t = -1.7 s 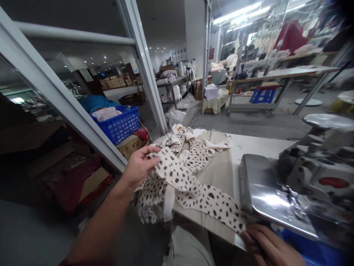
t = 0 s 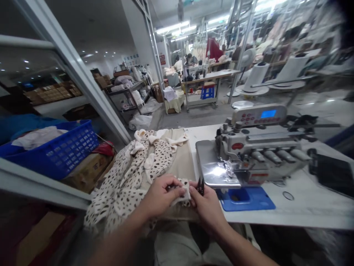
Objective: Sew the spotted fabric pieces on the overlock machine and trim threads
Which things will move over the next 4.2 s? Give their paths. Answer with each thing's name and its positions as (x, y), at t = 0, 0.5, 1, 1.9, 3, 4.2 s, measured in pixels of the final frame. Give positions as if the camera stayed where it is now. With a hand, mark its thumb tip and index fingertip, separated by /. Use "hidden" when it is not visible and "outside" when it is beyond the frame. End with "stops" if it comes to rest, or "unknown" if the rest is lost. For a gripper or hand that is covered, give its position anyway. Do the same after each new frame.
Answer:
cream spotted fabric piece: (183, 192) (195, 192) (212, 197) (219, 200) (193, 184) (186, 187)
black thread snips: (201, 186) (215, 192) (234, 191) (250, 197) (253, 195) hidden
left hand: (184, 189)/(182, 191) (198, 185)/(197, 179) (220, 183)/(219, 180) (233, 188)/(226, 184) (237, 181)/(237, 183) (236, 190)/(240, 183)
right hand: (188, 185)/(185, 184) (203, 186)/(198, 186) (220, 186)/(215, 189) (235, 190)/(234, 197) (241, 183)/(234, 192) (251, 181)/(254, 192)

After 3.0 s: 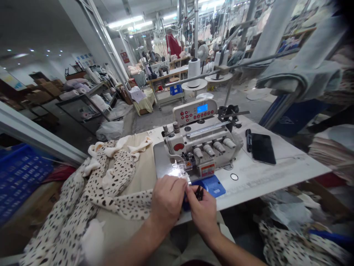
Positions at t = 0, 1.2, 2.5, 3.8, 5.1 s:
cream spotted fabric piece: (138, 204) (134, 208) (136, 205) (136, 206) (127, 204)
left hand: (183, 184)/(185, 186) (184, 194)/(187, 185) (183, 193)/(186, 182) (184, 197)/(184, 182) (168, 183)/(169, 177)
right hand: (187, 186)/(186, 194) (196, 181)/(200, 190) (196, 180)/(199, 190) (201, 184)/(198, 181) (201, 191)/(204, 199)

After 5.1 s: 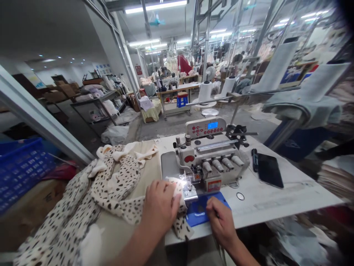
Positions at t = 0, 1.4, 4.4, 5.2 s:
cream spotted fabric piece: (136, 209) (133, 213) (174, 234) (160, 229)
left hand: (176, 193)/(176, 187) (94, 214)/(104, 212) (158, 217)/(159, 208) outside/(164, 264)
right hand: (209, 206)/(210, 215) (177, 225)/(168, 219) outside outside

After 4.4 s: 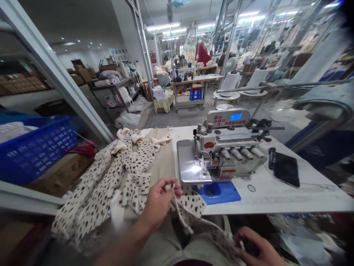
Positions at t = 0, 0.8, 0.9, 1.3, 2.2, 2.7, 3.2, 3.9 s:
cream spotted fabric piece: (188, 205) (178, 197) (178, 196) (165, 196) (167, 187) (170, 206) (173, 210) (160, 183)
black thread snips: hidden (205, 224) (217, 228) (232, 235) (195, 226) (179, 189) (182, 192) (204, 204)
left hand: (177, 188)/(177, 182) (175, 224)/(184, 220) (181, 219)/(191, 218) (189, 206)/(199, 200) (165, 188)/(162, 186) (162, 186)/(162, 187) (171, 191)/(173, 193) (139, 148)/(137, 154)
right hand: (233, 241)/(233, 239) (193, 237)/(196, 231) (203, 234)/(208, 235) (217, 234)/(216, 240) (182, 226)/(184, 233) (167, 192)/(170, 197) (173, 189)/(177, 198) (194, 198)/(192, 203)

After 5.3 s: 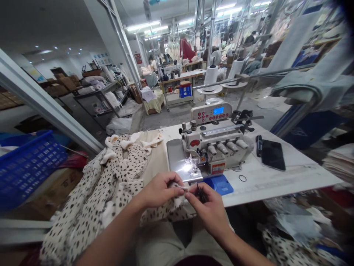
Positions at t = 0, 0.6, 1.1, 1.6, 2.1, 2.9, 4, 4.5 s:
cream spotted fabric piece: (171, 208) (171, 208) (181, 204) (163, 193) (161, 195) stops
black thread snips: (201, 194) (198, 192) (205, 191) (210, 184) hidden hidden hidden hidden
left hand: (185, 191)/(182, 189) (183, 186)/(179, 188) (191, 184)/(187, 182) (195, 180)/(199, 179) (194, 185)/(198, 180) stops
right hand: (187, 192)/(191, 194) (185, 190)/(188, 197) (192, 187)/(195, 193) (199, 178)/(199, 186) (215, 173)/(214, 188) (208, 175)/(211, 184) stops

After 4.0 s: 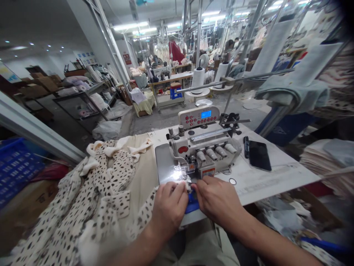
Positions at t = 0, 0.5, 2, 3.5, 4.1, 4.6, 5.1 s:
cream spotted fabric piece: (145, 211) (145, 212) (160, 217) (193, 196) (157, 208) (167, 214) (170, 200)
black thread snips: hidden hidden (202, 203) (216, 190) (234, 234) (199, 213) (200, 221)
left hand: (186, 195)/(187, 192) (185, 195)/(187, 191) (173, 178)/(170, 168) (201, 212)/(204, 199) (138, 173)/(135, 167) (161, 211)/(166, 192) (163, 162)/(160, 154)
right hand: (197, 183)/(201, 192) (196, 184)/(200, 191) (207, 208)/(205, 210) (207, 187)/(208, 191) (220, 231)/(219, 235) (182, 216)/(181, 197) (187, 223)/(189, 226)

